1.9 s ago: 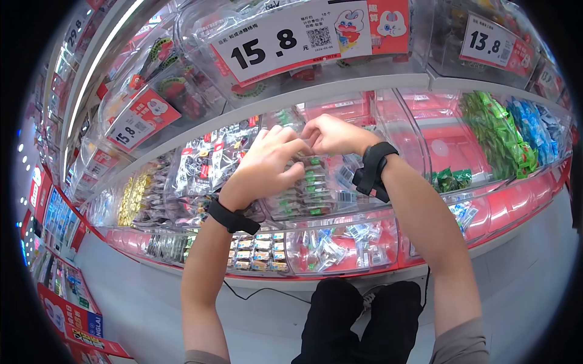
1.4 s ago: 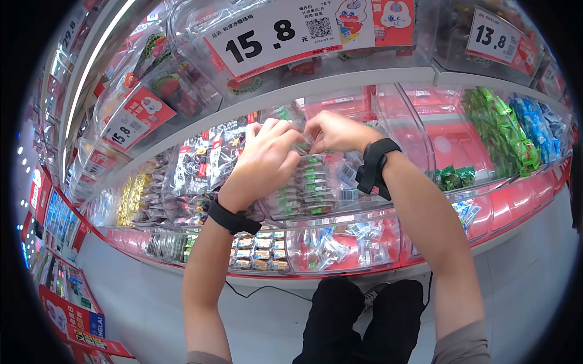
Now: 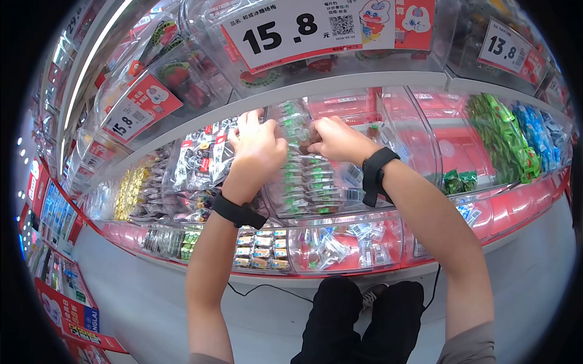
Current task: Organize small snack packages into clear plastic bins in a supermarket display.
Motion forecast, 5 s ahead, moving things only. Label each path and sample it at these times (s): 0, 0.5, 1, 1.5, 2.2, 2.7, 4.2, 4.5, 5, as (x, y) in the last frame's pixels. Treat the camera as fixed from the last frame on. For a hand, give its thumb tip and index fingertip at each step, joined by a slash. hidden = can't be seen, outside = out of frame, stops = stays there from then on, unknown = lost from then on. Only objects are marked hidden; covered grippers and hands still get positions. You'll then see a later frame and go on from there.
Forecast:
small clear snack packet with green and blue print: hidden hidden hidden hidden hidden (332, 147) (343, 134) (324, 120) (327, 111)
left hand: (277, 141)/(274, 137) (282, 145)/(274, 140) (283, 146)/(271, 140) (281, 142)/(293, 126) (284, 144)/(295, 117) (291, 140)/(310, 119) (319, 166)/(315, 156) unknown
right hand: (312, 149)/(314, 141) (307, 149)/(312, 144) (308, 143)/(308, 143) (323, 124)/(319, 121) (310, 149)/(304, 115) (337, 133)/(337, 127) (334, 127)/(337, 130) (331, 122)/(337, 118) (326, 119)/(332, 115)

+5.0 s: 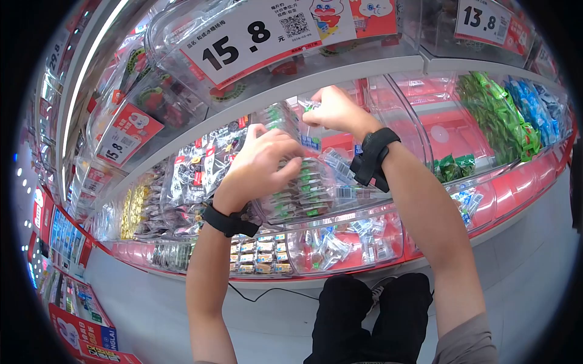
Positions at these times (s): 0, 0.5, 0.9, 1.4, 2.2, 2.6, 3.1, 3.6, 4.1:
small clear snack packet with green and blue print: (310, 111) (306, 146) hidden hidden hidden hidden hidden hidden hidden
small clear snack packet with green and blue print: hidden hidden hidden (348, 150) (329, 92) (301, 118) (309, 139) hidden hidden
left hand: (295, 166)/(299, 159) (296, 154)/(299, 142) (297, 157)/(299, 152) (295, 156)/(296, 152) (297, 159)/(298, 154) (296, 161)/(297, 155) (298, 157)/(298, 146) (294, 157)/(299, 150) (291, 156)/(304, 148)
right hand: (309, 119)/(316, 115) (314, 153)/(308, 153) (329, 158)/(329, 146) (335, 141)/(339, 130) (314, 89)/(318, 75) (306, 130)/(298, 116) (320, 154)/(313, 148) (345, 142)/(343, 136) (359, 154)/(351, 148)

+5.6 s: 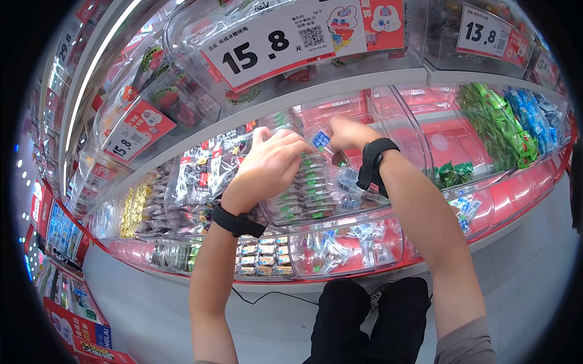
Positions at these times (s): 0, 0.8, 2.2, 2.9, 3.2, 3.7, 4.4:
small clear snack packet with green and blue print: (327, 147) (316, 127) hidden hidden hidden hidden hidden
small clear snack packet with green and blue print: (348, 178) (348, 178) (348, 178) (335, 128) (342, 125) (336, 120) (331, 143)
right hand: (336, 146)/(336, 142) (322, 131)/(326, 117) (342, 176)/(344, 161) (335, 106)/(334, 99) (337, 96)/(339, 86) (335, 89)/(342, 87) (328, 125)/(335, 121)

